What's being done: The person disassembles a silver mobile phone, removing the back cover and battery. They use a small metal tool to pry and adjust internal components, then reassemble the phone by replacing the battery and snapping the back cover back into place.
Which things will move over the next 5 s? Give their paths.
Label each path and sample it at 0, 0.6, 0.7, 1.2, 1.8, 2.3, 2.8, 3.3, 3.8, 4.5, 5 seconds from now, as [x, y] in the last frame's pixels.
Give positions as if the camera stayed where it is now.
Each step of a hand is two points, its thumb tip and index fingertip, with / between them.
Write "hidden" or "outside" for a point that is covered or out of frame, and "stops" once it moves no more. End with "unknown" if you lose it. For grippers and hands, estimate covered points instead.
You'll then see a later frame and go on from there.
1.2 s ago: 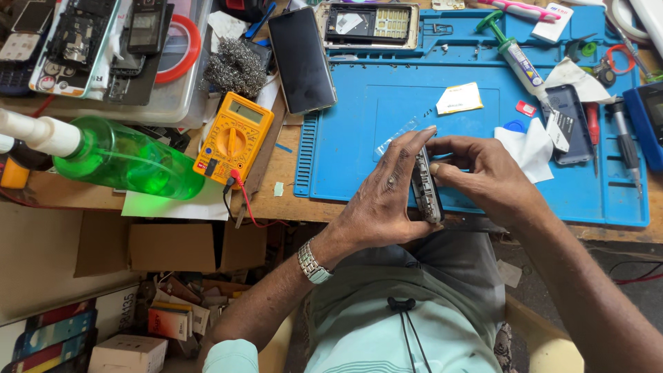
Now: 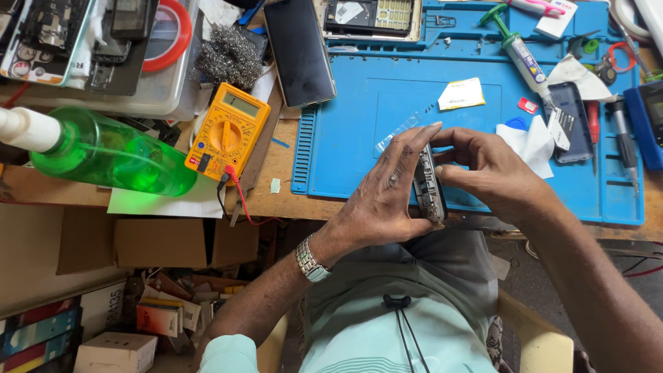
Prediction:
opened mobile phone: [430, 186] [435, 184] [437, 188] [426, 182] [430, 180] [430, 180] [428, 179] [427, 178] [420, 178] stops
blue plastic pry pick: [516, 124] [516, 124] [516, 124] [515, 124] [472, 163] [441, 168] [440, 167] [438, 171] hidden hidden hidden
white tissue: [530, 148] [530, 148] [530, 148] [517, 163] [510, 152] stops
left hand: [442, 229]/[438, 124] [447, 229]/[447, 123] [446, 228]/[451, 123] [445, 227]/[424, 127] [445, 229]/[426, 124] [445, 228]/[424, 128] [441, 219]/[422, 126] [439, 221]/[418, 125] [439, 213]/[414, 123] stops
right hand: [435, 173]/[420, 148] [438, 153]/[427, 143] [440, 148]/[430, 143] [507, 142]/[515, 117] [472, 180]/[470, 148] [455, 184]/[452, 162] [451, 180]/[450, 153] [447, 179]/[447, 159] [436, 175]/[436, 156] [436, 172]/[440, 157] [427, 162]/[432, 148]

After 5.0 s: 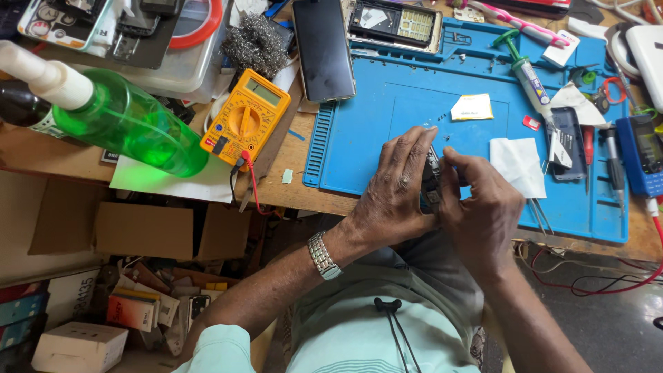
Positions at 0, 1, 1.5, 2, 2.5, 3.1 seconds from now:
left hand: [443, 214]/[432, 128] [436, 218]/[449, 125] [450, 223]/[448, 131] [448, 217]/[443, 132] [441, 212]/[434, 125] [442, 212]/[429, 117]
right hand: [443, 165]/[449, 152] [462, 189]/[468, 164] [461, 186]/[468, 165] [454, 180]/[456, 164] [446, 176]/[448, 161] [451, 137]/[452, 120]

